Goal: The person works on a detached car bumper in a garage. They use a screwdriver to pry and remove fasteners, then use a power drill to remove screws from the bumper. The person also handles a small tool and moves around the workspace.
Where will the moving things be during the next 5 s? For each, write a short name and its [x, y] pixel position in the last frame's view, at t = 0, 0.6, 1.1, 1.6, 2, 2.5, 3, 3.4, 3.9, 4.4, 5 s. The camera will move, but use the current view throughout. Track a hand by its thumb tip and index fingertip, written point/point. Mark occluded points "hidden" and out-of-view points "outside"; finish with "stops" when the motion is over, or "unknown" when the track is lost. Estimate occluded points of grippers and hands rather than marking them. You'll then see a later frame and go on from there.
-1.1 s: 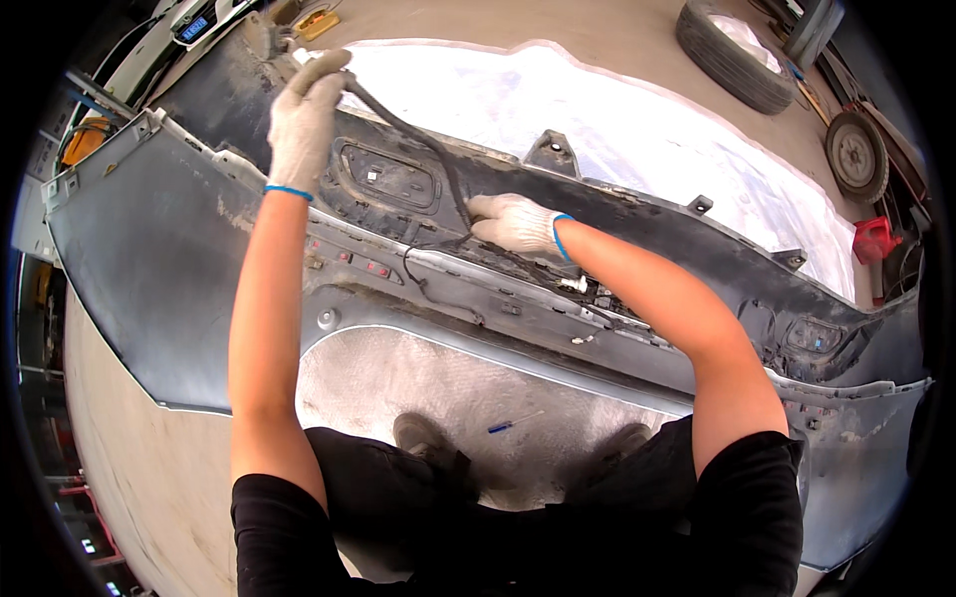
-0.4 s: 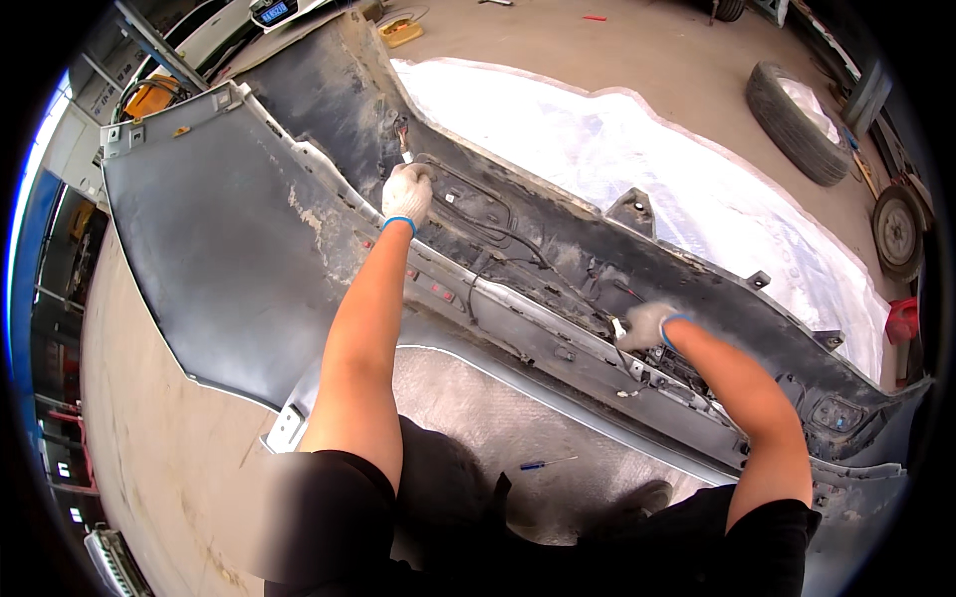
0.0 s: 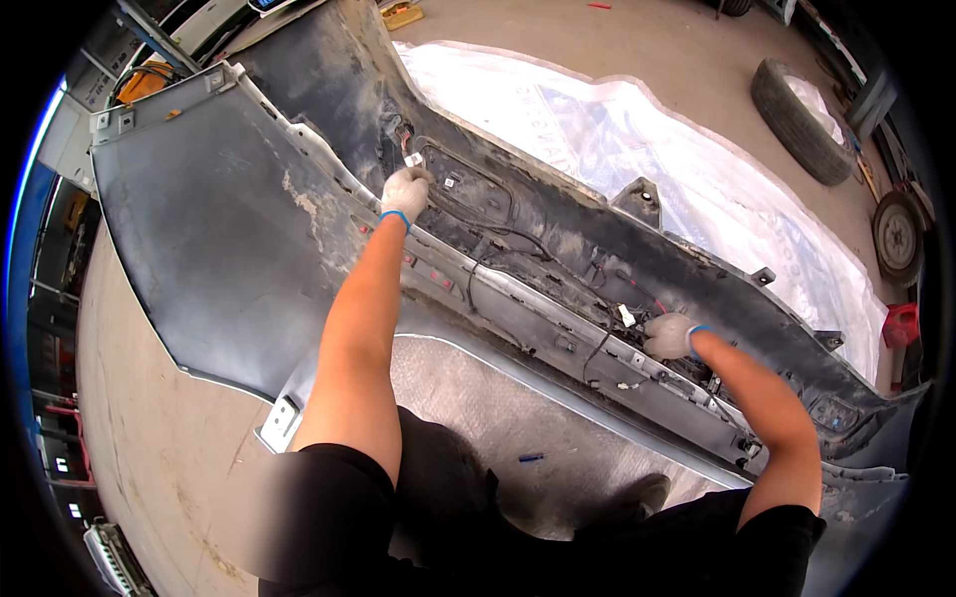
black wiring harness with connectors: [530, 242] [514, 193] [523, 186] [547, 222] [547, 205] [551, 196] [530, 211] [539, 208] [541, 215] [532, 211] [519, 213]
left hand: [420, 182]/[430, 179] [390, 170]/[389, 156] [400, 157]/[408, 152] [586, 159]/[596, 155] [511, 244]/[496, 228] [464, 230]/[456, 224] [407, 211]/[399, 203] [401, 184]/[392, 180] [405, 191]/[401, 193] [397, 208]/[397, 207] [387, 214]/[388, 221]
right hand: [649, 343]/[650, 346] [592, 310]/[596, 309] [612, 310]/[614, 300] [577, 189]/[592, 157] [625, 167]/[621, 160] [630, 154]/[621, 144] [601, 180]/[594, 174] [605, 180]/[603, 176] [605, 178]/[596, 175] [591, 189]/[580, 181] [577, 193]/[567, 185]

